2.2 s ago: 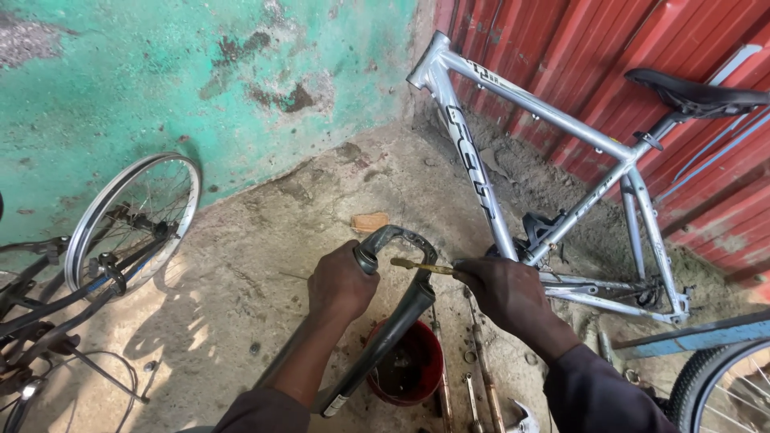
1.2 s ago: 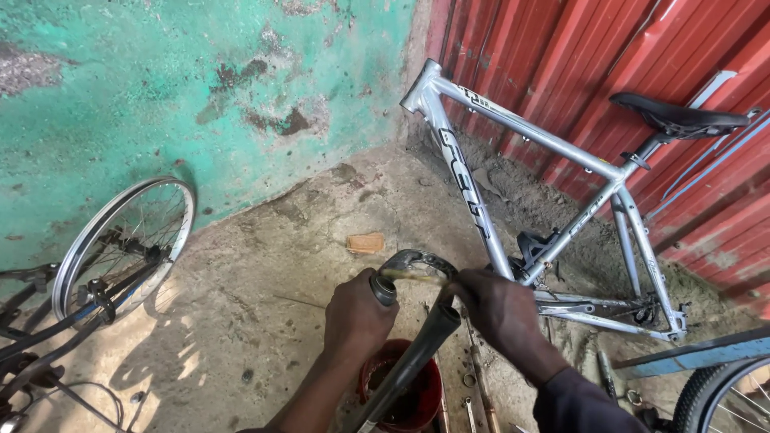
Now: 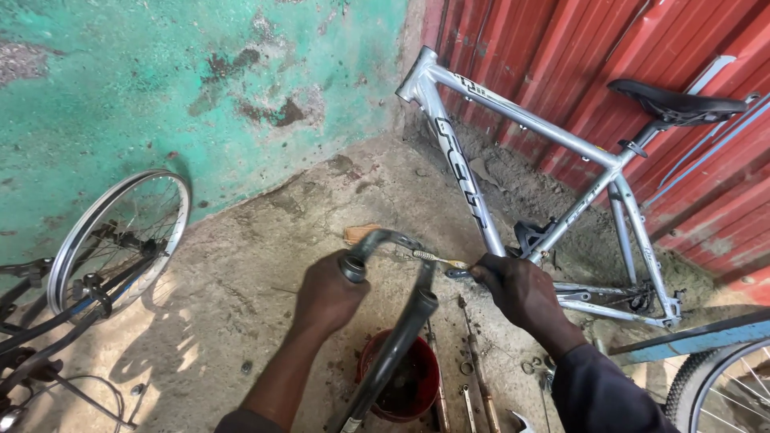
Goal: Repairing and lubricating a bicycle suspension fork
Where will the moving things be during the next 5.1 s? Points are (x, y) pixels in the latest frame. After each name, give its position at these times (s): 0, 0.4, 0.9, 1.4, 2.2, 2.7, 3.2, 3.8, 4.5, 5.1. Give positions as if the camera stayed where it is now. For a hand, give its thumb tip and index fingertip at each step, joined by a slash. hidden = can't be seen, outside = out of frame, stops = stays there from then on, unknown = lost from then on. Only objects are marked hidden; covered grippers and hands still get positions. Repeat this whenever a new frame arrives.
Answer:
dark grey suspension fork lowers: (407, 327) (419, 324) (420, 334) (411, 314) (398, 318) (393, 319) (383, 299) (380, 286) (374, 314) (382, 317)
yellow toothbrush: (440, 260) (446, 256) (438, 257) (449, 264) (441, 282) (444, 285) (442, 305) (456, 287) (415, 370) hidden
small red bucket: (401, 375) (401, 375) (401, 375) (401, 375) (401, 375) (401, 375) (401, 375) (401, 375) (401, 375) (415, 389)
left hand: (365, 289)/(361, 273) (369, 288)/(364, 274) (375, 291)/(369, 278) (362, 284)/(355, 275) (366, 283)/(364, 261) (374, 295)/(370, 278) (377, 309)/(378, 284) (364, 296)/(364, 268) (372, 303)/(362, 283) (383, 318)/(381, 294)
right hand: (471, 272)/(476, 280) (464, 267)/(471, 281) (465, 268)/(472, 281) (466, 275)/(470, 290) (472, 286)/(471, 286) (469, 275)/(472, 282) (460, 311)/(464, 323) (486, 296)/(483, 294) (440, 360)/(433, 361) (415, 418)/(423, 410)

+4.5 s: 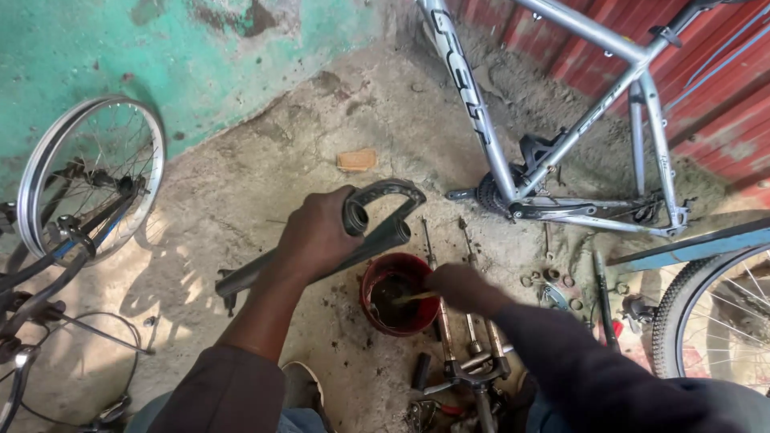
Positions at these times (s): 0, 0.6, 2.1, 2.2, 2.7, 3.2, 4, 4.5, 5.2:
dark grey suspension fork lowers: (371, 245) (380, 247) (401, 240) (402, 243) (395, 245) (378, 256) (388, 226) (403, 236) (412, 243)
yellow toothbrush: (417, 296) hidden (456, 205) (450, 208) (450, 208) (434, 217) (466, 197) (451, 205) (437, 205)
small red bucket: (399, 295) (417, 311) (409, 310) stops
left hand: (368, 234)/(356, 213) (381, 248)/(378, 224) (347, 206)/(337, 201) (347, 206)/(337, 200) (349, 208)/(344, 199) (354, 214)/(345, 195) (329, 199)/(322, 185) (339, 205)/(333, 200) (347, 206)/(346, 193)
right hand: (442, 285)/(435, 287) (419, 337)/(426, 329) (486, 206)/(495, 221) (481, 208)/(488, 225) (480, 203)/(488, 215) (465, 211)/(476, 215) (494, 196)/(495, 202) (480, 199)/(477, 210) (467, 203)/(469, 218)

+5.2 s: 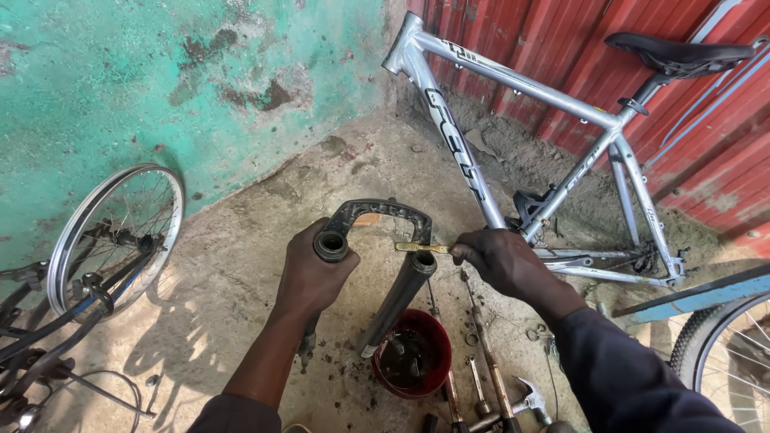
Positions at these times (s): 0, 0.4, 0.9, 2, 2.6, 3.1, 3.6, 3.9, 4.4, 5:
dark grey suspension fork lowers: (407, 284) (395, 280) (372, 280) (308, 284) (355, 254) (375, 300) (369, 302) (367, 281) (375, 296) (372, 276)
yellow toothbrush: (431, 248) (439, 250) (456, 259) hidden (431, 252) (418, 297) (408, 331) (403, 347) (431, 279) (428, 256)
left hand: (346, 250)/(346, 238) (343, 246)/(339, 236) (349, 258)/(338, 239) (385, 285)/(391, 263) (333, 251)/(323, 229) (353, 290)/(357, 264) (361, 298)/(355, 267) (350, 275)/(330, 252) (355, 276)/(335, 249) (356, 265)/(342, 244)
right hand: (457, 246)/(461, 259) (469, 250)/(472, 275) (488, 252)/(493, 272) (393, 284)/(387, 288) (463, 258)/(459, 254) (428, 365)/(431, 370) (418, 395)/(422, 392) (421, 348)/(425, 347) (462, 281)/(462, 274) (456, 247)/(451, 249)

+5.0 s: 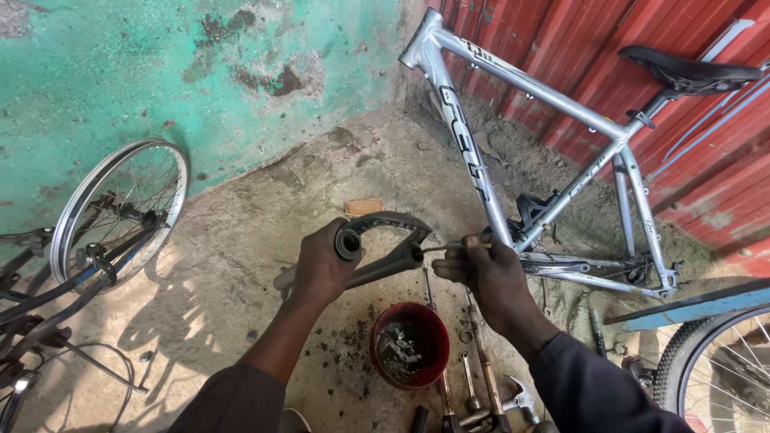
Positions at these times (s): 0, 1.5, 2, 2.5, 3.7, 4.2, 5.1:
dark grey suspension fork lowers: (383, 266) (402, 281) (371, 290) (370, 245) (369, 280) (375, 250) (371, 273)
yellow toothbrush: (440, 249) (450, 252) (436, 272) (446, 265) (428, 277) stops
left hand: (367, 254)/(355, 233) (369, 249)/(358, 224) (364, 257)/(362, 237) (358, 245)/(362, 219) (358, 260)/(367, 236) (357, 243)/(363, 229) (361, 256)/(373, 234)
right hand: (469, 242)/(464, 244) (467, 249)/(464, 256) (465, 268)/(461, 275) (468, 269)/(455, 280) (469, 279)/(447, 277) (442, 287)/(427, 293) (455, 282)/(444, 280)

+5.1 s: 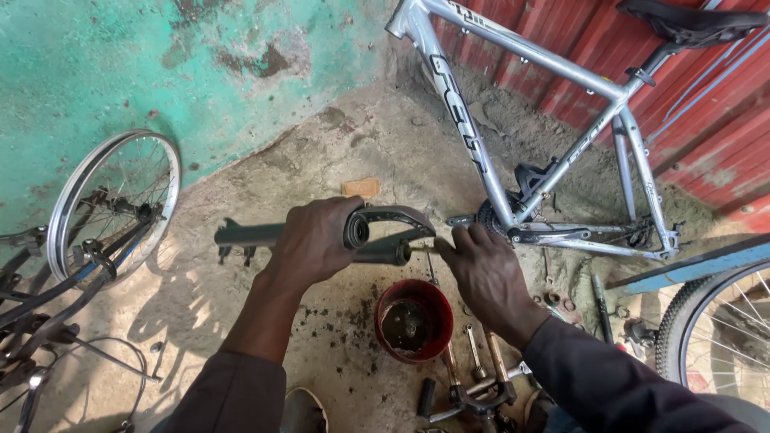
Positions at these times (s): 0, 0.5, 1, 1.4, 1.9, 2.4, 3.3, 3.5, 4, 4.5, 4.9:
dark grey suspension fork lowers: (367, 249) (355, 280) (372, 289) (362, 280) (386, 281) (372, 277) (369, 248) (369, 260) (364, 227) (364, 184) (370, 192)
yellow toothbrush: (423, 249) (423, 316) (427, 304) (432, 289) (439, 265) (436, 280) (430, 249) (428, 246) (443, 236) (487, 209) (489, 205)
small red bucket: (413, 320) (413, 320) (420, 338) (412, 318) stops
left hand: (356, 232)/(367, 209) (349, 252)/(354, 237) (366, 269)/(364, 270) (340, 259)/(341, 234) (357, 258)/(353, 233) (364, 248)/(364, 231) (359, 234)/(356, 218) (358, 237)/(358, 217) (346, 222)/(341, 202) (348, 202)/(329, 185) (353, 194)/(335, 189)
right hand: (453, 253)/(442, 252) (447, 316)/(450, 319) (434, 362)/(444, 342) (422, 322)/(421, 319) (461, 268)/(466, 268) (451, 281)/(460, 291) (462, 262)/(449, 270) (461, 252)/(451, 257) (475, 237)/(459, 240) (529, 213)/(509, 213) (524, 205)/(513, 219)

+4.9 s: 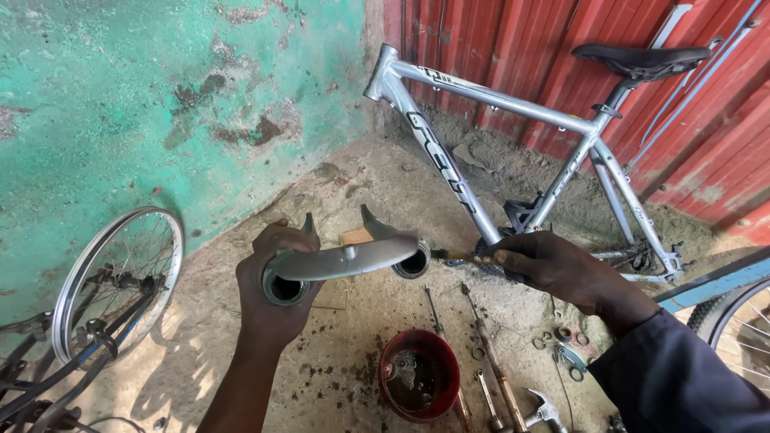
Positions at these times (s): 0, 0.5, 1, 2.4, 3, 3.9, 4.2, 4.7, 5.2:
dark grey suspension fork lowers: (349, 259) (362, 267) (363, 268) (258, 221) (311, 239) (350, 264) (350, 270) (351, 270) (385, 305)
yellow toothbrush: (467, 256) (465, 262) (465, 265) (426, 347) hidden hidden hidden (433, 295) (439, 298)
small red bucket: (419, 374) (419, 374) (419, 374) (419, 374) (419, 374) (425, 409) (411, 390) stops
left hand: (334, 262)/(316, 259) (340, 267)/(327, 264) (340, 268)/(328, 265) (243, 234)/(233, 253) (304, 256)/(291, 261) (330, 272)/(319, 262) (327, 273)/(319, 269) (317, 274)/(311, 265) (357, 288)/(350, 278)
right hand: (499, 254)/(491, 268) (488, 257)/(488, 273) (481, 260)/(484, 277) (445, 348)/(443, 346) (439, 380)/(444, 398) (448, 414)/(450, 422) (421, 418)/(430, 417) (472, 305)/(462, 301) (468, 301)/(461, 306)

